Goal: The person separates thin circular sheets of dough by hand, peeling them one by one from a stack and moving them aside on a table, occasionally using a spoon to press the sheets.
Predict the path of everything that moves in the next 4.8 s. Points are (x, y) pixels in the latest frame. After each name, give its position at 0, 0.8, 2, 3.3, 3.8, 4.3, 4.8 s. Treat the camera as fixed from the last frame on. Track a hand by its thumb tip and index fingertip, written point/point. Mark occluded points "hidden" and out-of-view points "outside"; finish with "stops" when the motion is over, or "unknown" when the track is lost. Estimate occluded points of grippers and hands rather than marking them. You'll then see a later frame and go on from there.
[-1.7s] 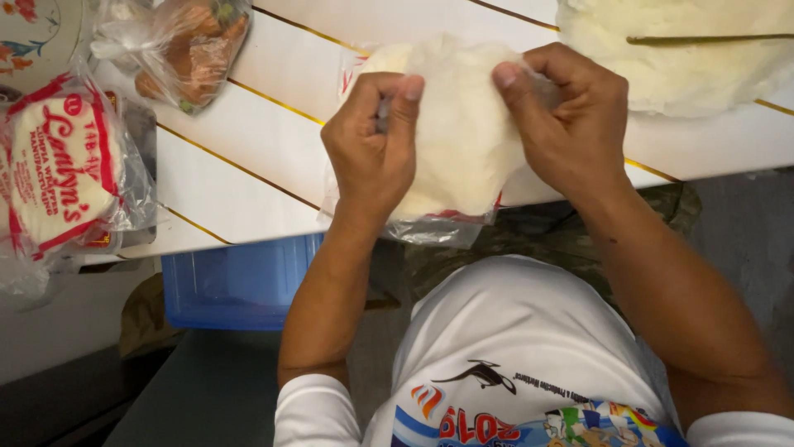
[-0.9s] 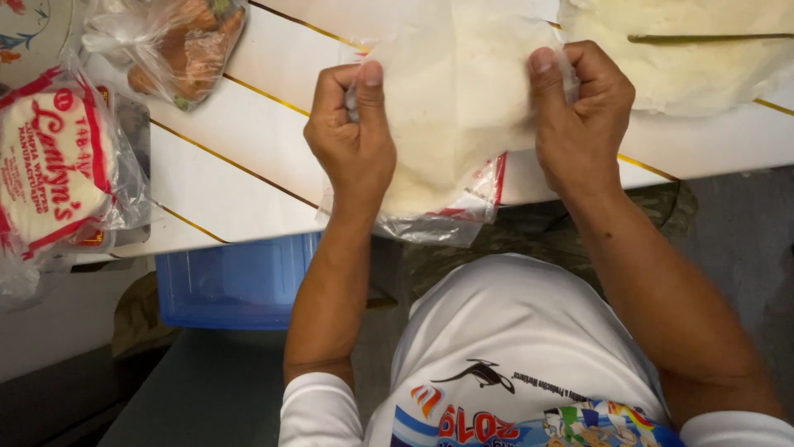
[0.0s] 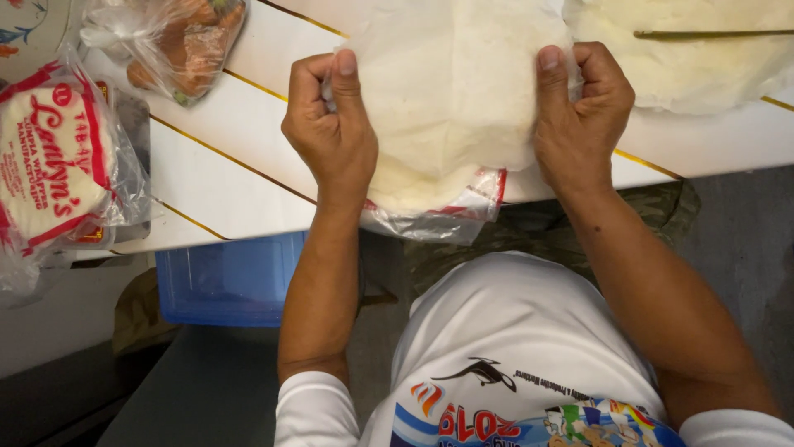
thin translucent dough sheet: (416, 84) (409, 75) (407, 104) (413, 99) (413, 94) (414, 79) (372, 98)
thin round dough sheet: (494, 81) (485, 87) (469, 101) (482, 83) (490, 84) (460, 74) (479, 106)
left hand: (342, 59)/(348, 79) (359, 75)/(355, 82) (372, 68)/(370, 91) (354, 53)/(353, 81) (346, 58)/(351, 80) (392, 108)/(388, 113) (311, 66)/(320, 91)
right hand: (551, 46)/(551, 79) (533, 77)/(534, 75) (499, 63)/(515, 100) (528, 57)/(558, 110) (532, 68)/(555, 114) (472, 65)/(494, 95) (509, 42)/(541, 98)

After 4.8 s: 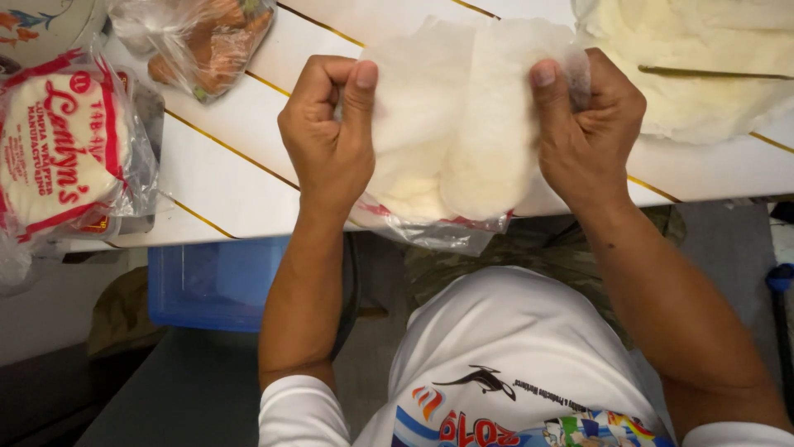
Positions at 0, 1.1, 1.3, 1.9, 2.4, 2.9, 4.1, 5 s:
thin translucent dough sheet: (416, 102) (411, 106) (410, 105) (398, 99) (393, 99) (385, 98) (369, 96) (286, 103)
thin round dough sheet: (509, 118) (515, 119) (520, 119) (526, 114) (532, 113) (539, 112) (553, 109) (560, 113)
left hand: (365, 67)/(365, 92) (350, 63)/(354, 89) (347, 63)/(352, 89) (328, 62)/(335, 86) (320, 62)/(327, 89) (309, 62)/(317, 88) (287, 63)/(296, 87) (251, 67)/(262, 86)
right hand: (544, 61)/(566, 114) (561, 67)/(580, 116) (565, 68)/(584, 116) (574, 67)/(585, 115) (581, 67)/(598, 121) (593, 67)/(610, 121) (613, 67)/(623, 120) (625, 57)/(623, 103)

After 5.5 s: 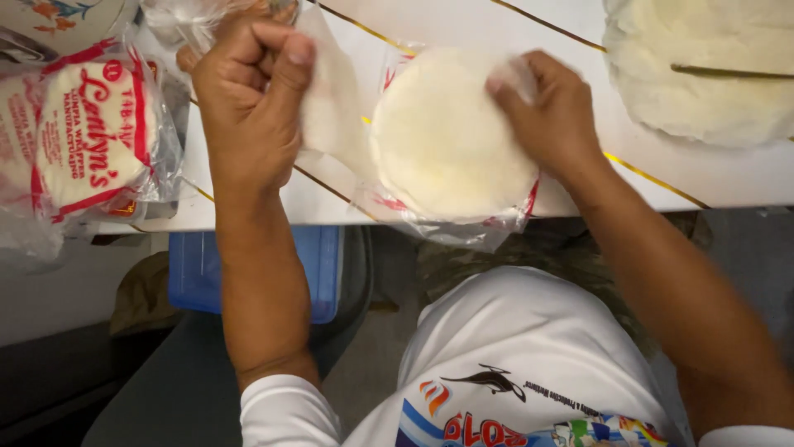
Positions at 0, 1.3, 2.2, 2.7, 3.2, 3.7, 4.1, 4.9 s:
thin translucent dough sheet: (329, 99) (614, 83) (633, 140) (705, 109) outside outside outside outside
thin round dough sheet: (457, 130) (569, 128) stops
gold fork: (747, 73) (747, 73) (747, 73) (747, 73) (747, 73) (747, 73) (747, 73) outside
left hand: (304, 34)/(304, 60) (582, 165)/(564, 125) (582, 164)/(573, 151) (648, 107)/(650, 94) outside outside outside outside
right hand: (500, 75)/(514, 82) (779, 52)/(641, 15) (722, 116)/(630, 77) (704, 153)/(754, 65) outside outside outside outside

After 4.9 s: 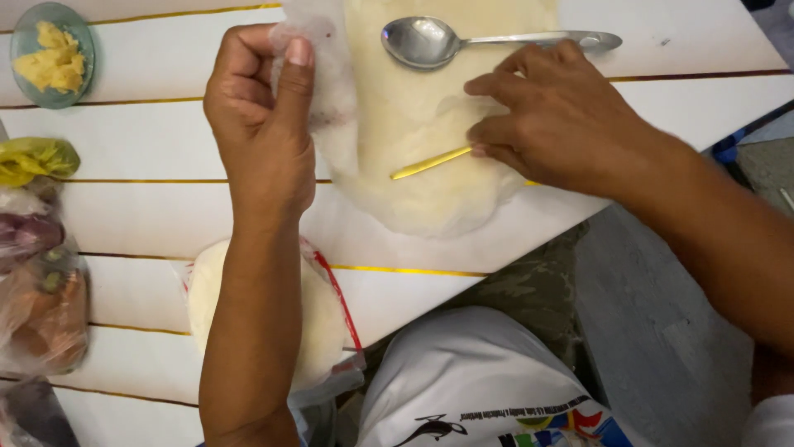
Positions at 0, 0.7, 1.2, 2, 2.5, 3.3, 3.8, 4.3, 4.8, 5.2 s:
thin translucent dough sheet: (325, 87) (325, 98) (453, 61) (374, 15) outside (483, 102) (484, 102) (484, 94) (484, 94) (491, 94)
gold fork: (469, 150) (488, 149) (501, 180) (517, 181) (522, 186) (694, 39) outside (636, 1) (650, 5) outside
silver spoon: (496, 40) (496, 40) (496, 40) (496, 40) (496, 40) (496, 40) (503, 46) outside (494, 45) (510, 21)
left hand: (297, 39)/(296, 45) (300, 50)/(297, 55) outside (493, 41)/(494, 43) outside (525, 116)/(542, 107) (532, 127)/(548, 120) (528, 142)/(550, 108) (547, 134)/(555, 121) (552, 115)/(559, 101)
right hand: (475, 148)/(482, 138) (511, 149)/(518, 139) (530, 182)/(536, 169) (553, 177)/(575, 175) (554, 185)/(570, 177) (669, 97)/(690, 95) (586, 51)/(596, 41) outside (589, 35)/(597, 35) (618, 15)/(631, 18)

